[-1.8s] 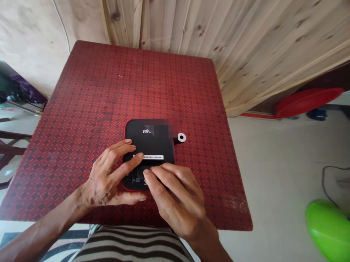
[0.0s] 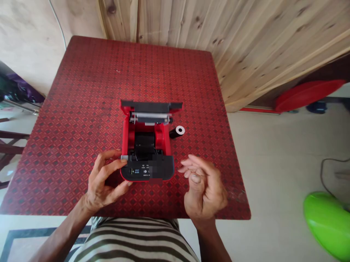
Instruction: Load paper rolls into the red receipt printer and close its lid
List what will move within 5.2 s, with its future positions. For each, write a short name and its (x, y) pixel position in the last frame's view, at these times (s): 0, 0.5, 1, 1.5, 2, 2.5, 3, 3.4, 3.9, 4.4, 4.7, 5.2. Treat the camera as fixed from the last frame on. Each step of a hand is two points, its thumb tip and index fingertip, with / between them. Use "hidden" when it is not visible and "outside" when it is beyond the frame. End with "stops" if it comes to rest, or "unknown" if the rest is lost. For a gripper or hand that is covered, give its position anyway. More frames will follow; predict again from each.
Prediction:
black paper roll with white end: (145, 141) (145, 141) (140, 139) (202, 139) (207, 173) (176, 168) stops
black paper roll with white end: (178, 132) (178, 132) (178, 132) (178, 132) (178, 132) (178, 132) (178, 132) (186, 131) (145, 143) (140, 139) (143, 136) (135, 138)
right hand: (190, 172)/(190, 156) (145, 146)/(133, 143) (142, 136)/(137, 137) (190, 148)/(198, 133) (202, 182)/(204, 169) (176, 171)/(173, 164) (188, 149)/(189, 134) (179, 137)/(181, 129) (153, 148)/(143, 141) (148, 142)/(139, 143) (151, 138)/(142, 139) (141, 143)/(132, 137)

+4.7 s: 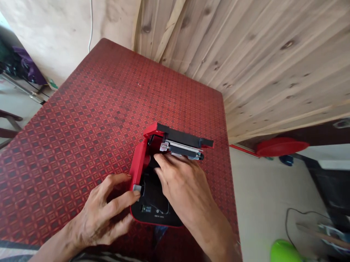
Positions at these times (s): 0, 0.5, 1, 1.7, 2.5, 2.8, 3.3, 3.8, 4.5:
black and red receipt printer lid: (181, 141) (181, 141) (181, 141) (172, 165) (185, 142) stops
black paper roll with white end: (155, 162) (153, 168) (164, 170) hidden hidden hidden hidden (159, 168) (151, 163)
right hand: (163, 166)/(153, 164) (159, 176)/(150, 165) (175, 205)/(160, 195) (172, 221)/(161, 202) (212, 199)/(208, 191) (204, 182)/(193, 179) (199, 174)/(187, 174) (203, 178)/(191, 180) (157, 161)/(149, 162)

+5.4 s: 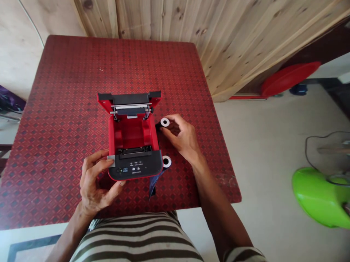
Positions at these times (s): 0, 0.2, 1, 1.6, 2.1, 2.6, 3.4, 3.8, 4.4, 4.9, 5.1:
black and red receipt printer lid: (130, 103) (130, 103) (130, 103) (130, 103) (130, 103) (130, 103) (133, 130) (133, 131) (135, 105) stops
black paper roll with white end: (165, 162) (165, 162) (151, 148) (130, 138) (123, 137) (131, 138) hidden hidden hidden hidden (134, 139)
left hand: (121, 175)/(112, 161) (121, 175)/(111, 160) (124, 177)/(112, 162) (123, 178)/(114, 162) (116, 183)/(109, 161) (114, 108)/(104, 76) (133, 194)/(134, 149) (124, 198)/(125, 152) (121, 183)/(113, 164) (123, 179)/(111, 163) (123, 179)/(112, 163)
right hand: (160, 129)/(161, 122) (168, 135)/(168, 121) (158, 155)/(150, 143) (138, 136)/(134, 143) (131, 162)/(121, 149) (144, 156)/(134, 160) (137, 176)/(137, 168) (154, 176)/(152, 161) (168, 163)/(156, 169) stops

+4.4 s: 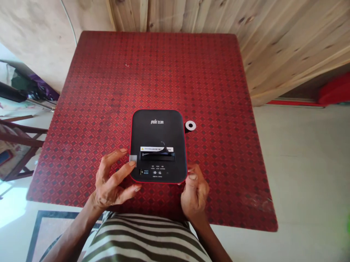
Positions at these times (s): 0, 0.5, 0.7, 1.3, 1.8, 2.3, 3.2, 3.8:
black paper roll with white end: hidden hidden (155, 139) (150, 137) (180, 148) (192, 165) (190, 168) (190, 168)
black paper roll with white end: (190, 127) (190, 127) (190, 127) (190, 127) (190, 127) (190, 127) (222, 137) (151, 136)
left hand: (139, 183)/(134, 163) (141, 180)/(131, 161) (141, 179)/(132, 161) (139, 178)/(134, 162) (138, 178)/(132, 162) (138, 175)/(132, 162) (138, 175)/(132, 161) (139, 178)/(135, 163)
right hand: (192, 171)/(176, 175) (192, 170)/(177, 175) (194, 171)/(176, 173) (152, 136)/(148, 137) (176, 154)/(172, 145) (192, 171)/(188, 161) (210, 145)/(204, 134) (160, 139)/(151, 139)

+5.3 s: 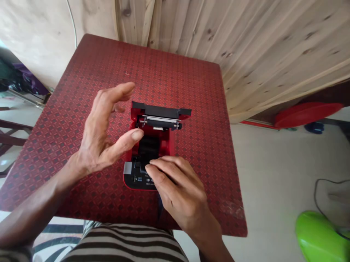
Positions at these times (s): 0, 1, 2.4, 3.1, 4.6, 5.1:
black and red receipt printer lid: (160, 116) (154, 140) (160, 115) stops
black paper roll with white end: (149, 146) hidden hidden (185, 142) stops
left hand: (145, 129)/(137, 86) (146, 197)/(150, 156) (131, 184)/(126, 165) (129, 182)/(127, 164) (130, 179)/(128, 164) (130, 180)/(129, 164)
right hand: (155, 171)/(144, 169) (158, 176)/(153, 170) (186, 154)/(181, 152) (163, 157)/(155, 153) (184, 151)/(189, 137) (176, 178)/(175, 168)

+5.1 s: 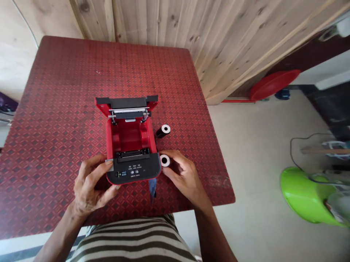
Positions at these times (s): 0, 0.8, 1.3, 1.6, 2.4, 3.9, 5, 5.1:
black and red receipt printer lid: (127, 107) (127, 107) (127, 107) (127, 107) (127, 107) (132, 134) stops
black paper roll with white end: (164, 161) (127, 141) (128, 139) (124, 139) (129, 141) hidden hidden hidden
right hand: (162, 165)/(160, 156) (132, 142)/(125, 145) (131, 136)/(128, 141) (131, 141)/(121, 141) (138, 172)/(131, 169) (140, 173)/(131, 166) (164, 162)/(163, 150) (164, 161)/(162, 150)

